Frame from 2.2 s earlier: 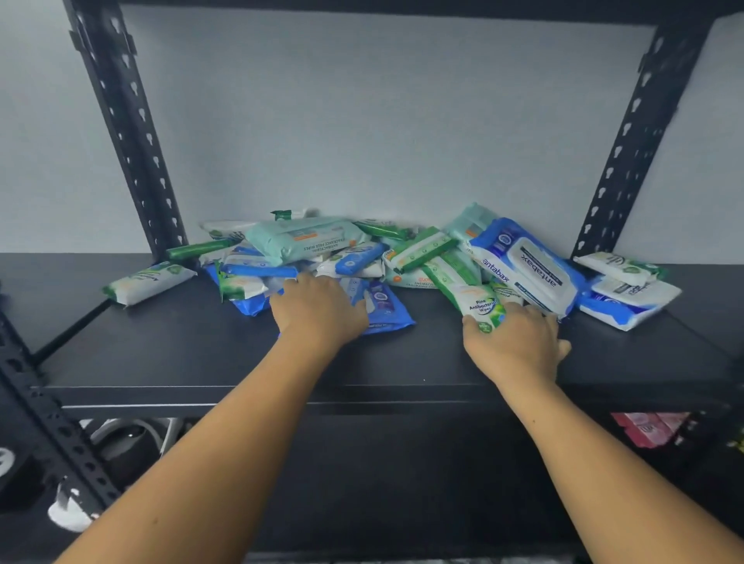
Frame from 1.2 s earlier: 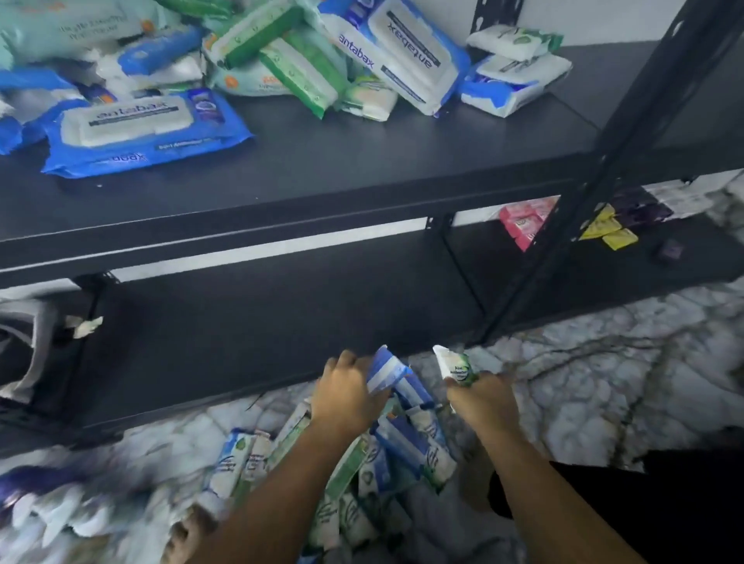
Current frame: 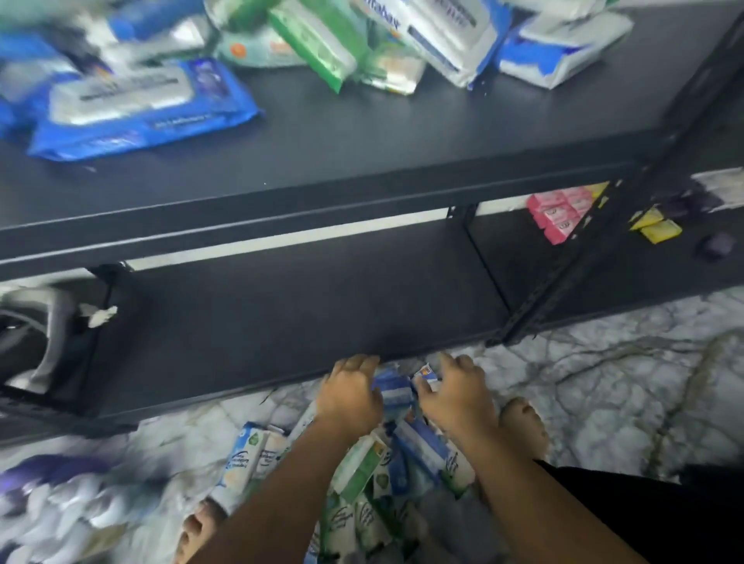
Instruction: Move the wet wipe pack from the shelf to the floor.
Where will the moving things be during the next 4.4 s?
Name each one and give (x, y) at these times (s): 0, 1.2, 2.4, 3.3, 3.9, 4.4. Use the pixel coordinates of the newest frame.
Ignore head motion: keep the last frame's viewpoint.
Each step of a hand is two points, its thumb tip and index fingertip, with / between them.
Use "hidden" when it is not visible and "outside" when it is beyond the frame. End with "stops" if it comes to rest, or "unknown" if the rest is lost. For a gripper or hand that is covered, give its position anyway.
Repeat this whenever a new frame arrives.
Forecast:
small green wipe pack: (319, 37) (325, 17) (357, 90) (346, 436) (353, 461) (353, 461)
small green and white wipe pack: (393, 67) (393, 58) (477, 133) (437, 435) (474, 479) (474, 479)
left hand: (374, 387)/(374, 354) (331, 75)/(331, 12) (383, 120)/(329, 105) (358, 443)/(340, 415) (365, 406)/(352, 371) (399, 174)/(397, 121)
right hand: (418, 376)/(440, 355) (415, 59)/(402, 32) (461, 132)/(486, 140) (420, 463)/(443, 449) (424, 399)/(436, 380) (550, 130)/(533, 128)

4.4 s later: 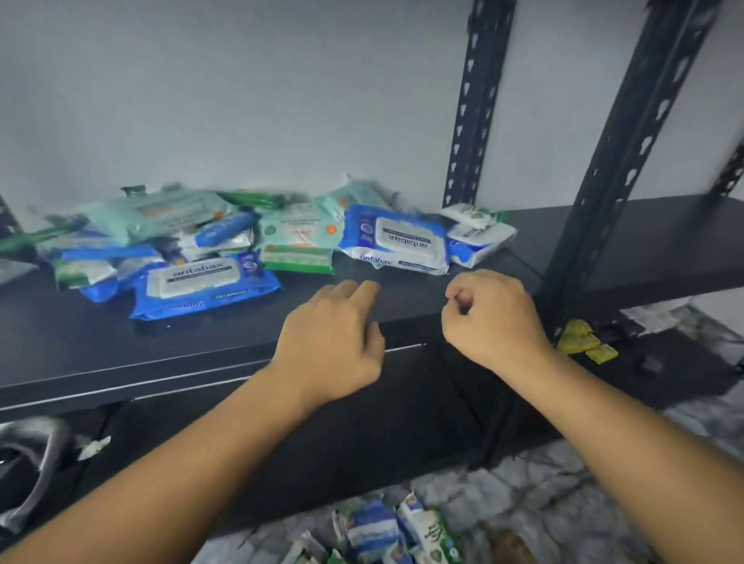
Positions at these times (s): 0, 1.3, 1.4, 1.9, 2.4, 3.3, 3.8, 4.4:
large blue Antabax wipe pack: (395, 241) (382, 262) (383, 260) (366, 257) (416, 379) (369, 508) (356, 514) (356, 514)
large blue Antabax wipe pack: (479, 241) (459, 278) (461, 278) (483, 239) (522, 368) (428, 502) (429, 510) (429, 510)
left hand: (374, 331)/(372, 301) (403, 277)/(362, 246) (403, 276)/(363, 245) (394, 271)/(341, 239) (446, 411)/(389, 349) (365, 536)/(367, 504) (360, 522)/(359, 490) (353, 385)/(368, 361)
right hand: (456, 304)/(448, 303) (430, 267)/(468, 244) (425, 271)/(469, 244) (490, 261)/(503, 217) (499, 394)/(534, 380) (414, 517)/(424, 489) (410, 514)/(426, 490) (441, 307)/(439, 299)

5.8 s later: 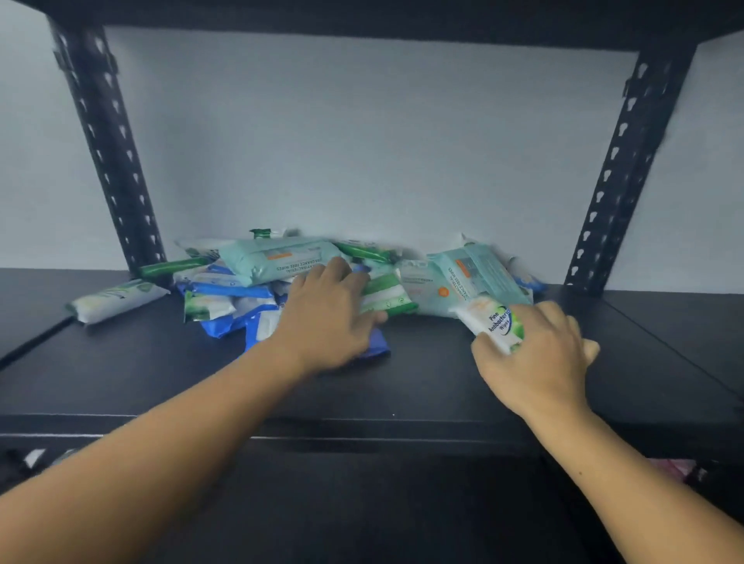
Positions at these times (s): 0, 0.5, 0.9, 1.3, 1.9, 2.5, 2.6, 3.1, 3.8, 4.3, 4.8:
small green and white wipe pack: (493, 322) (328, 261) (331, 277) (326, 285) (411, 460) outside outside outside hidden hidden hidden
small green wipe pack: (384, 293) (214, 257) (225, 268) (234, 292) (258, 495) outside outside outside outside stops
small blue wipe pack: (230, 290) (230, 290) (236, 295) (255, 356) (302, 515) outside outside outside stops
small blue and white wipe pack: (325, 280) (325, 280) (313, 293) (308, 302) (363, 472) outside outside outside stops
large blue Antabax wipe pack: (236, 315) (236, 315) (236, 315) (236, 315) (236, 315) (236, 315) (236, 315) (236, 315) (236, 315) (236, 315) (210, 308)
left hand: (384, 311)/(365, 281) (212, 270)/(191, 259) (237, 297)/(208, 261) (232, 319)/(205, 305) outside/(236, 507) outside outside outside outside (216, 519)/(233, 485) (166, 312)/(191, 300)
right hand: (489, 339)/(502, 333) (325, 281)/(337, 259) (319, 311)/(336, 276) (315, 321)/(343, 292) (374, 544)/(420, 509) outside outside outside outside (301, 451)/(301, 425) (249, 359)/(271, 306)

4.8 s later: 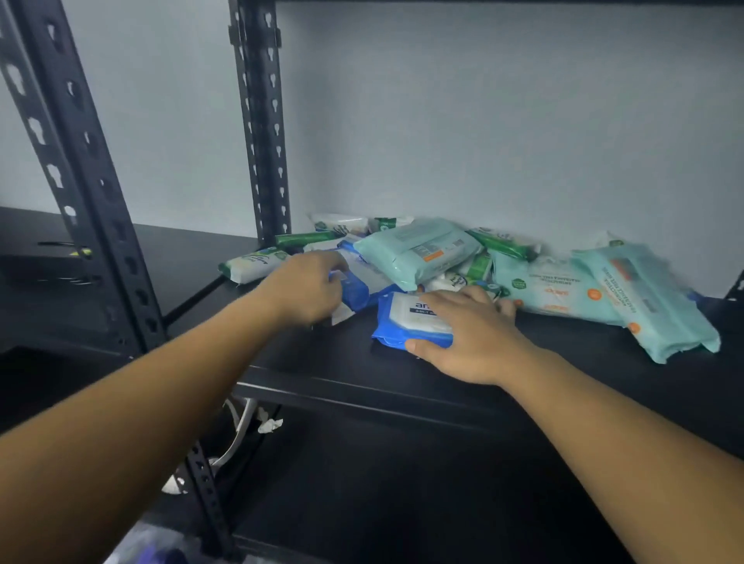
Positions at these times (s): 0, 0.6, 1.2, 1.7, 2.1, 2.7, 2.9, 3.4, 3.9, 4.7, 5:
large blue Antabax wipe pack: (428, 323) (438, 312) (440, 313) (456, 331) (507, 368) outside outside outside outside outside outside
large blue Antabax wipe pack: (358, 283) (367, 283) (362, 283) (327, 244) (308, 246) outside outside outside outside outside outside
left hand: (330, 283)/(344, 273) (340, 291)/(377, 256) (335, 298)/(372, 262) (321, 266)/(325, 226) (345, 271)/(299, 210) outside outside outside outside (310, 542)/(315, 476) (316, 422)/(321, 368)
right hand: (406, 338)/(419, 288) (414, 321)/(460, 301) (419, 322)/(455, 296) (424, 339)/(457, 313) (464, 367)/(528, 348) outside outside outside outside (399, 547)/(417, 499) (440, 397)/(442, 362)

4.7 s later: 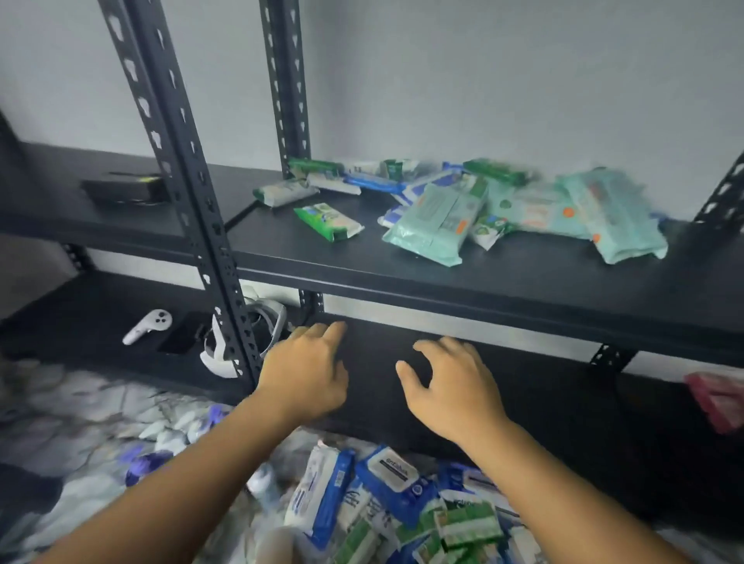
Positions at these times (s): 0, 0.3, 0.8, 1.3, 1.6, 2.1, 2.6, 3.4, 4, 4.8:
small green and white wipe pack: (328, 221) (328, 221) (323, 206) (339, 212) (324, 212) (318, 174) (306, 167) (302, 147) (359, 327) (367, 479)
small green and white wipe pack: (286, 192) (286, 192) (286, 192) (286, 192) (286, 192) (292, 186) (298, 180) (284, 182) (355, 368) (359, 500)
small green and white wipe pack: (489, 230) (489, 230) (488, 229) (494, 239) (529, 229) (393, 190) (389, 205) (390, 120) (430, 303) (417, 485)
small blue wipe pack: (393, 216) (393, 216) (393, 216) (393, 216) (393, 216) hidden hidden (383, 164) (431, 385) (415, 539)
left hand: (340, 363)/(341, 329) (343, 282)/(345, 250) (379, 209)/(355, 188) (353, 225)/(338, 206) (319, 229)/(305, 217) (307, 193)/(303, 167) (309, 185)/(287, 167) (312, 160)/(277, 164) (362, 359)/(350, 341) (375, 511)/(358, 493)
right hand: (400, 364)/(414, 345) (431, 266)/(435, 246) (472, 227)/(483, 201) (482, 238)/(495, 234) (525, 227)/(543, 212) (382, 187)/(402, 182) (379, 215)/(398, 206) (363, 145)/(382, 141) (407, 347)/(426, 347) (399, 495)/(426, 506)

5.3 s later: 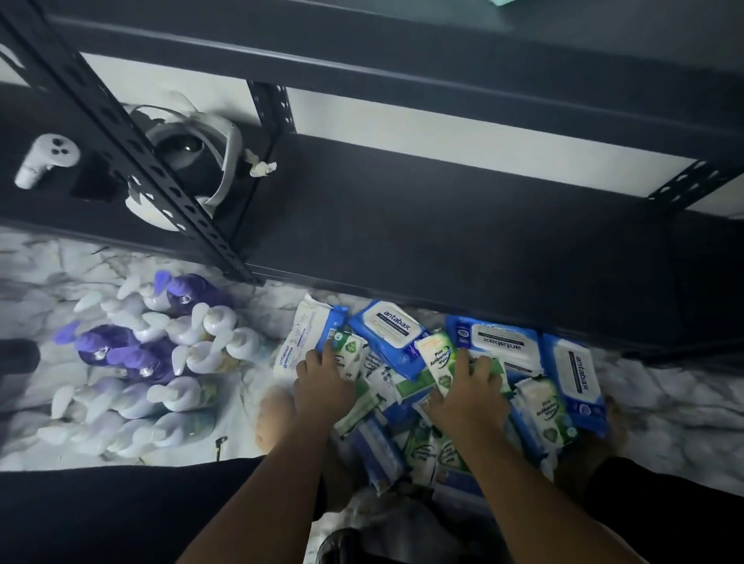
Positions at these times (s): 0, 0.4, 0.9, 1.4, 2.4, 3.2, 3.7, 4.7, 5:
small green and white wipe pack: (346, 354) (343, 362) (338, 374) (338, 374) (338, 374) (338, 374) (338, 374) (338, 374) hidden
large mint green wipe pack: outside outside outside outside outside (562, 446) (434, 433) (479, 557) (479, 557)
large mint green wipe pack: outside outside outside outside outside outside (512, 459) (547, 533) (547, 533)
left hand: (353, 381)/(329, 340) (364, 373)/(356, 336) (407, 242)/(404, 186) outside outside (502, 471)/(501, 333) (399, 470)/(425, 401) (492, 394)/(489, 358) outside
right hand: (430, 385)/(468, 346) (431, 384)/(460, 359) (551, 205)/(558, 167) outside outside (680, 563)/(734, 429) (512, 501)/(509, 419) (573, 401)/(567, 376) outside

